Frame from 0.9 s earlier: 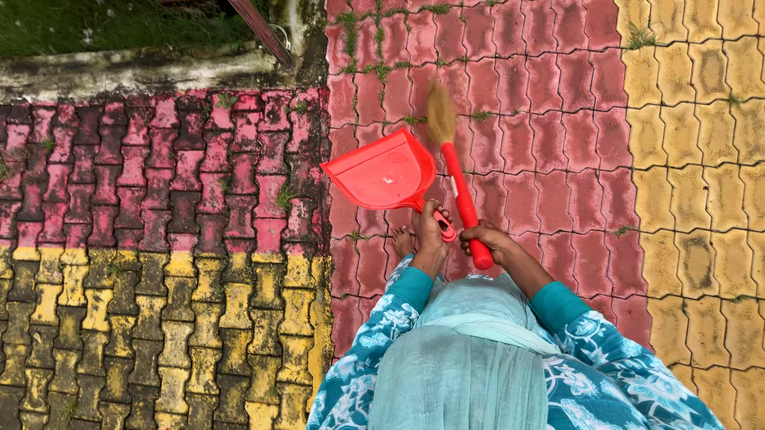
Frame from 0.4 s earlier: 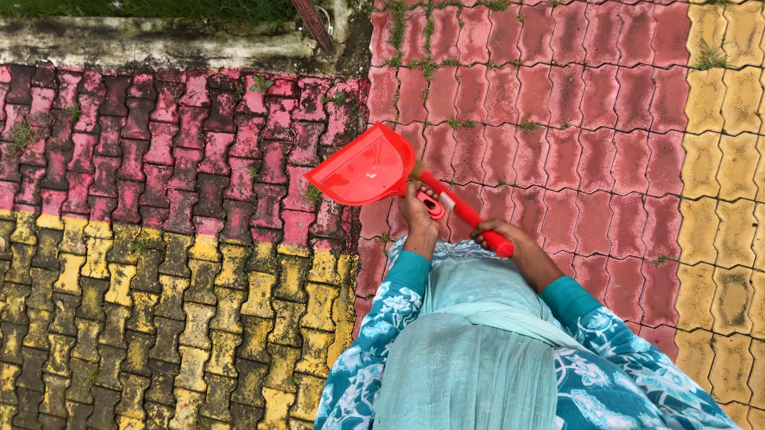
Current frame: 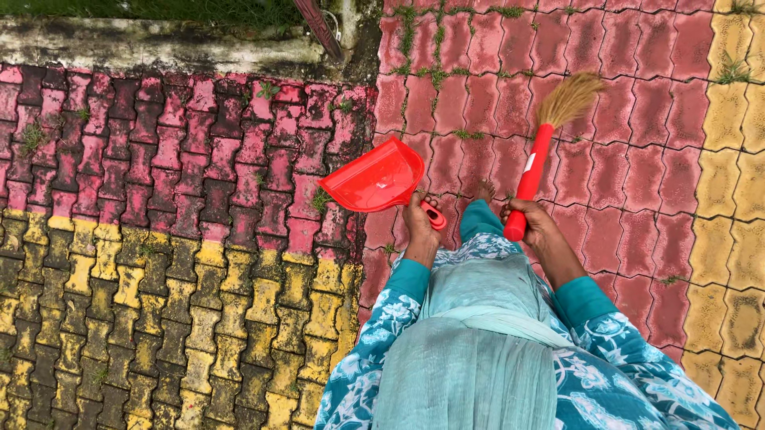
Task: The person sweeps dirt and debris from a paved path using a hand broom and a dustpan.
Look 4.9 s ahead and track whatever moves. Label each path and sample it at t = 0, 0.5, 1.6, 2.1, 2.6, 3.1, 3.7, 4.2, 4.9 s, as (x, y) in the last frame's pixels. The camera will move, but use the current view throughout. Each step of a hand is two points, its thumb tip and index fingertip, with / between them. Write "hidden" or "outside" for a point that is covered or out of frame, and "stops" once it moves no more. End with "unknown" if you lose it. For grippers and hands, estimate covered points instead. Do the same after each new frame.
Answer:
red plastic dustpan: (377, 178) (424, 107) outside outside (627, 9) (709, 55) (755, 127) outside outside
grass hand broom with red handle: (539, 148) (477, 168) (548, 102) (708, 50) (610, 94) outside (671, 279) outside (758, 384)
left hand: (423, 193)/(423, 197) (467, 129)/(467, 132) (560, 47)/(557, 49) (570, 22)/(566, 25) (622, 64)/(617, 67) (682, 113)/(679, 111) (707, 166)/(701, 170) outside outside
right hand: (508, 201)/(509, 203) (486, 185)/(482, 189) (553, 113)/(539, 121) (620, 94)/(622, 102) (615, 114)/(598, 111) (698, 207)/(688, 206) (640, 239)/(637, 240) (754, 232)/(746, 230) outside/(761, 335)

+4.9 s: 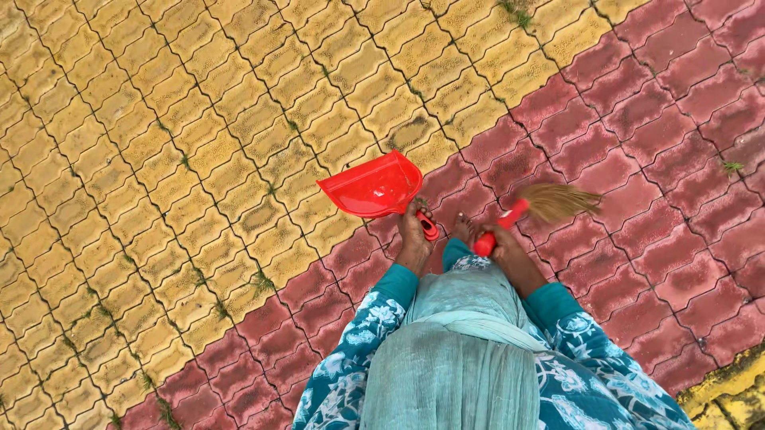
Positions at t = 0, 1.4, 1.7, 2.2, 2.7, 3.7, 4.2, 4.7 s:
red plastic dustpan: (374, 188) outside outside outside outside outside outside outside
grass hand broom with red handle: (521, 207) (458, 28) outside outside outside outside outside outside
left hand: (417, 204)/(419, 206) (444, 28)/(444, 34) (441, 19)/(442, 22) outside outside outside outside outside
right hand: (478, 221)/(478, 222) (467, 78)/(466, 77) (508, 35)/(507, 40) (497, 3)/(498, 8) outside outside outside outside

